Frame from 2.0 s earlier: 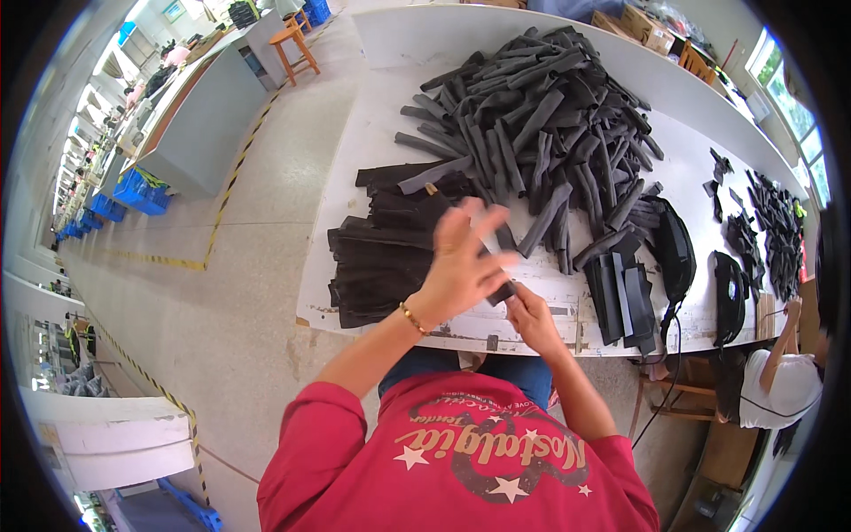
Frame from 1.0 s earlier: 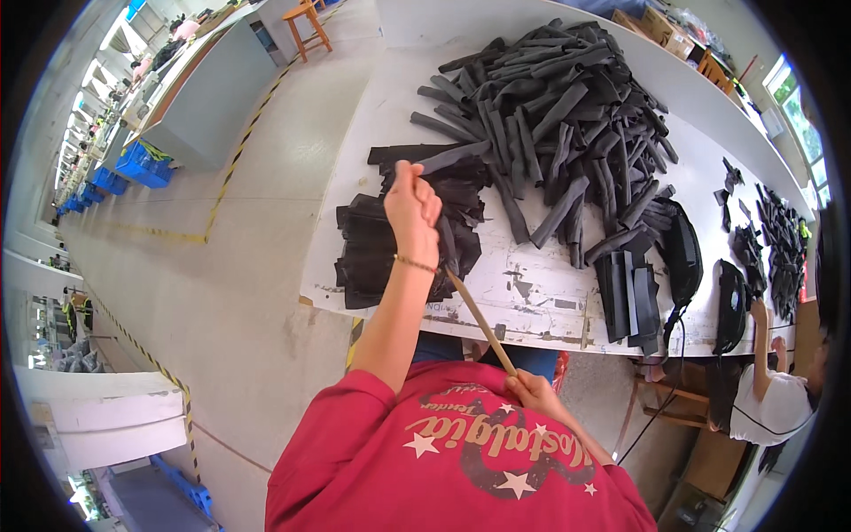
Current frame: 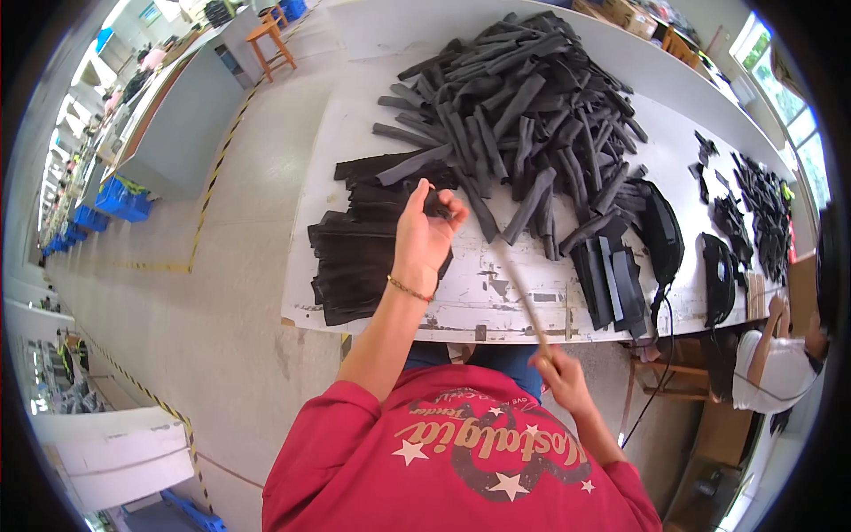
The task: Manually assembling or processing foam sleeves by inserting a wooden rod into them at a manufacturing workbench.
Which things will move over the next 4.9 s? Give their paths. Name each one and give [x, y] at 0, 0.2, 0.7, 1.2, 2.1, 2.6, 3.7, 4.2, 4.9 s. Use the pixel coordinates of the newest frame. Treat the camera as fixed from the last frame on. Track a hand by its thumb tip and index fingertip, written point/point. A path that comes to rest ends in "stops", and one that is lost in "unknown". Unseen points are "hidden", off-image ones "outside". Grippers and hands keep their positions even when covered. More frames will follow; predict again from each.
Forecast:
long flat wooden rod: [524, 299] [507, 196] [449, 193] [487, 196] [617, 213] [619, 131] [431, 251] [455, 302] [500, 289]
dark gray sleeve: [436, 206] [463, 231] [471, 243] [469, 259] [490, 314] [542, 194] [526, 201] stops
dark gray sleeve: hidden hidden hidden hidden hidden [370, 237] [425, 249] [429, 273] [454, 252]
left hand: [426, 184]/[436, 191] [454, 209]/[467, 220] [465, 223]/[477, 234] [450, 219]/[454, 234] [401, 188]/[417, 184] [455, 274]/[454, 271] [462, 272]/[459, 261] [406, 232]/[416, 231] [409, 241]/[426, 244]
right hand: [533, 361]/[533, 364] [504, 289]/[513, 276] [487, 260]/[492, 257] [483, 281]/[489, 270] [551, 315]/[547, 320] [601, 186]/[594, 186] [488, 289]/[481, 268] [471, 320]/[467, 324] [537, 337]/[529, 340]

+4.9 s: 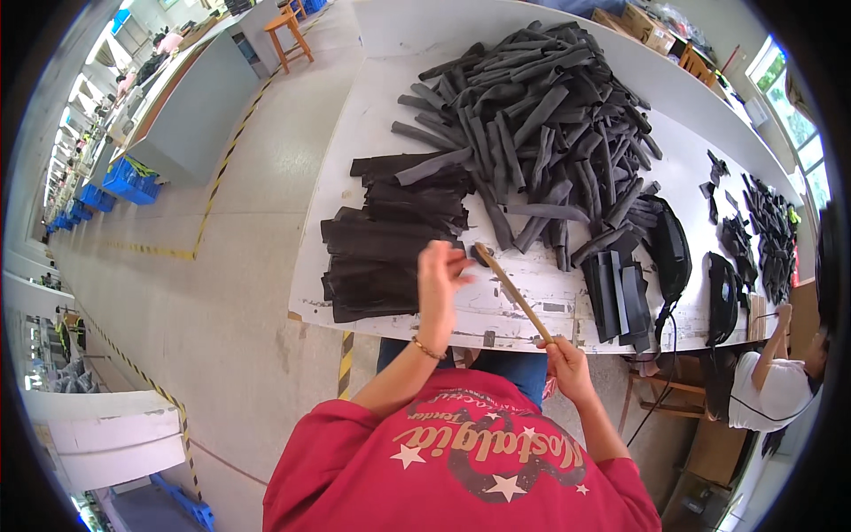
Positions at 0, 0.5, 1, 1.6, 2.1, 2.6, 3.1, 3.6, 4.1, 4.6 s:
long flat wooden rod: [516, 295] [552, 245] [500, 248] [683, 170] [579, 160] [556, 192] [653, 195] [549, 198] [596, 138] [495, 264]
dark gray sleeve: [476, 254] [519, 272] [528, 289] [575, 261] [530, 268] [524, 282] [519, 283] [513, 286] [559, 215] [567, 224]
dark gray sleeve: hidden hidden hidden hidden hidden hidden hidden [392, 236] [392, 236] [410, 236]
left hand: [433, 240]/[448, 244] [505, 274]/[512, 255] [526, 297]/[542, 271] [531, 333]/[524, 344] [531, 250]/[530, 246] [515, 251]/[513, 254] [507, 257]/[504, 260] [507, 251]/[512, 256] [425, 222]/[424, 217] [417, 227]/[417, 224]
right hand: [548, 346]/[539, 348] [543, 304]/[544, 300] [527, 289]/[529, 287] [621, 210]/[613, 213] [547, 246]/[549, 244] [544, 260]/[546, 248] [589, 238]/[581, 242] [516, 276]/[520, 272] [602, 210]/[603, 198] [547, 293]/[547, 284]

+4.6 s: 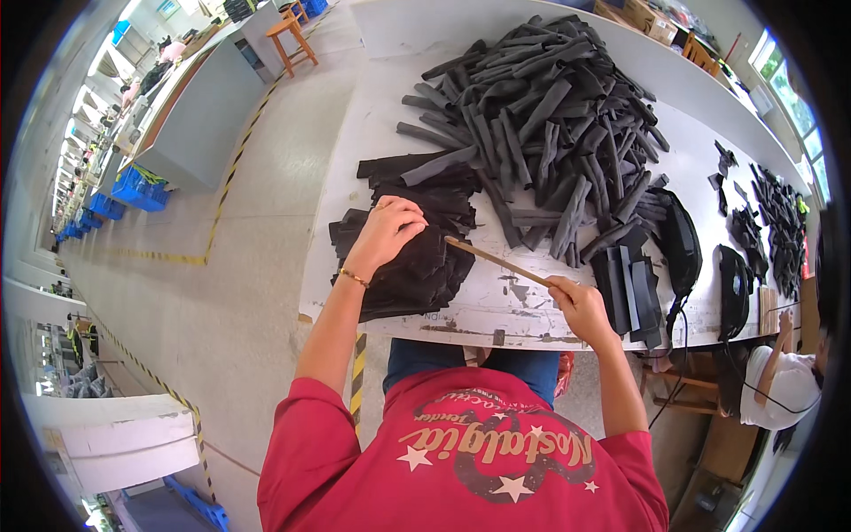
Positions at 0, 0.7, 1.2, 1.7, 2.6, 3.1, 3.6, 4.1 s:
long flat wooden rod: [501, 263] [448, 261] [476, 302] [508, 320] [552, 209] [626, 145] [561, 161] [554, 189]
dark gray sleeve: [415, 239] [445, 261] [449, 262] [468, 265] [501, 279] [549, 260] [521, 277] [511, 294]
left hand: [421, 230]/[421, 226] [426, 225]/[431, 216] [437, 224]/[448, 229] [439, 210]/[463, 217] [457, 219]/[470, 220] [538, 312]/[536, 336] [515, 240]/[518, 240] [481, 222]/[489, 236]
right hand: [554, 291]/[553, 281] [487, 295]/[483, 286] [497, 336]/[499, 337] [537, 364]/[539, 366] [525, 285]/[527, 281] [580, 205]/[566, 213] [539, 236]/[537, 244] [522, 261]/[521, 263]

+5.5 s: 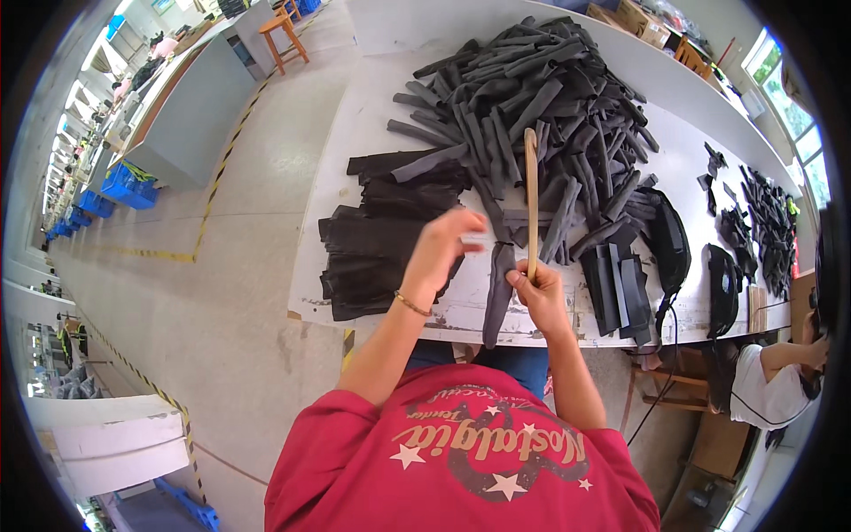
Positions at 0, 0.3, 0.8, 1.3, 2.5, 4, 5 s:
long flat wooden rod: [533, 206] [585, 150] [503, 252] [470, 253] [482, 297] [525, 151] [523, 178]
dark gray sleeve: [497, 295] [546, 234] [558, 200] stops
dark gray sleeve: [379, 237] [379, 237] [392, 229] [417, 242] [465, 252] [505, 267] [494, 285]
left hand: [469, 212]/[479, 222] [430, 194]/[434, 195] [418, 225]/[417, 222] [452, 242]/[451, 241] [456, 208]/[468, 217] [514, 279]/[514, 291] [486, 229]/[492, 240]
right hand: [510, 272]/[509, 273] [558, 224]/[563, 217] [556, 277]/[554, 273] [514, 278]/[513, 267] [493, 337]/[497, 336] [520, 228]/[526, 248] [508, 258]/[507, 259]

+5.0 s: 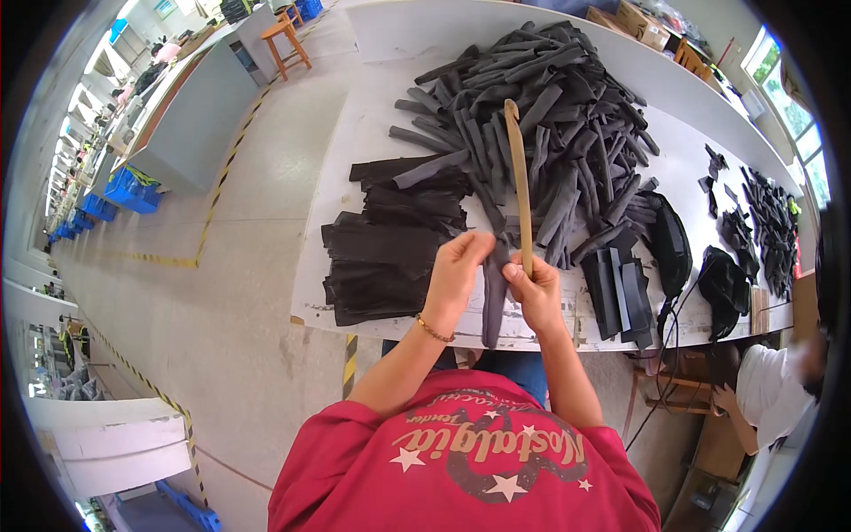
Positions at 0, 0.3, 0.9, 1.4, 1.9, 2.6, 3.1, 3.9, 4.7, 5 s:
long flat wooden rod: [521, 186] [512, 196] [497, 229] [490, 265] [429, 248] [485, 318] [484, 182] [532, 125] [520, 173] [602, 130]
dark gray sleeve: [493, 293] [495, 292] [567, 211] [567, 211] [567, 211] [567, 211] [567, 211] hidden hidden hidden
dark gray sleeve: [383, 245] [383, 245] [390, 242] [410, 243] [426, 250] [410, 252] [462, 264] [501, 245] [488, 280] [547, 231]
left hand: [486, 237]/[492, 247] [472, 226]/[477, 243] [422, 237]/[420, 232] [428, 232]/[428, 232] [419, 235]/[427, 231] [357, 188]/[372, 192] [446, 229]/[444, 218] [506, 246]/[501, 237] [469, 222]/[481, 225] [514, 305]/[516, 303]
right hand: [507, 265]/[507, 266] [506, 272]/[504, 274] [550, 267]/[548, 259] [537, 291]/[534, 285] [469, 293]/[469, 292] [523, 366]/[520, 361] [487, 251]/[484, 253] [517, 214]/[513, 225] [504, 250]/[503, 249] [572, 187]/[571, 188]

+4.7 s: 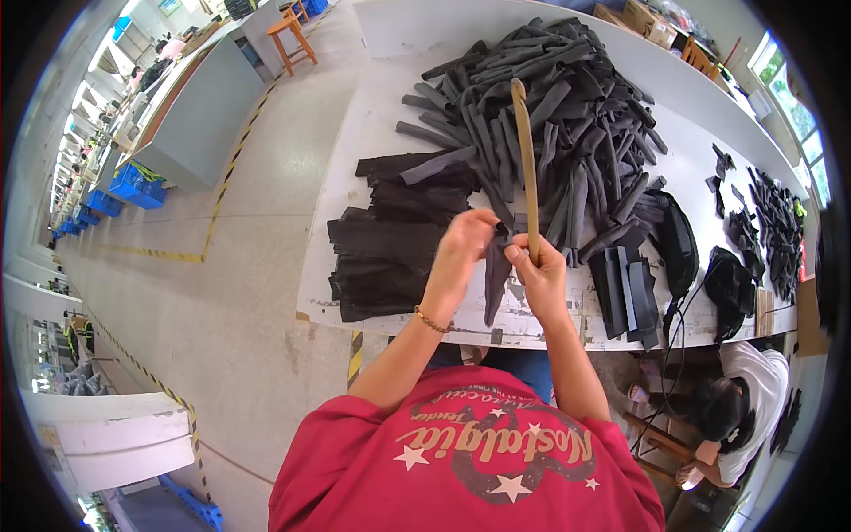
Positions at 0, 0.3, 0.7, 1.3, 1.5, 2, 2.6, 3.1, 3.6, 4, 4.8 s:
long flat wooden rod: [529, 170] [611, 128] [508, 206] [475, 252] [446, 245] [458, 297] [480, 309] [537, 282] [569, 145] [569, 120] [626, 127]
dark gray sleeve: [496, 277] [556, 228] [555, 191] [555, 191] [555, 191] [555, 191] [555, 191] [555, 191] [555, 191] [555, 191] hidden
dark gray sleeve: [386, 239] [386, 239] [393, 238] [429, 243] [446, 249] [429, 264] [456, 267] [458, 268] [523, 259] [539, 258] [577, 211]
left hand: [478, 218]/[490, 222] [521, 303]/[524, 300] [418, 237]/[417, 229] [472, 252]/[471, 248] [440, 230]/[423, 210] [407, 216]/[420, 225] [444, 232]/[466, 241] [385, 202]/[398, 209] [517, 287]/[518, 302] [487, 265]/[496, 272] [441, 212]/[445, 220]
right hand: [512, 247]/[512, 246] [581, 185]/[580, 185] [556, 247]/[549, 244] [510, 276]/[504, 267] [489, 287]/[478, 275] [477, 333]/[474, 333] [500, 344]/[494, 349] [524, 355]/[529, 339] [539, 225]/[546, 242] [556, 207]/[561, 224] [593, 197]/[596, 195]

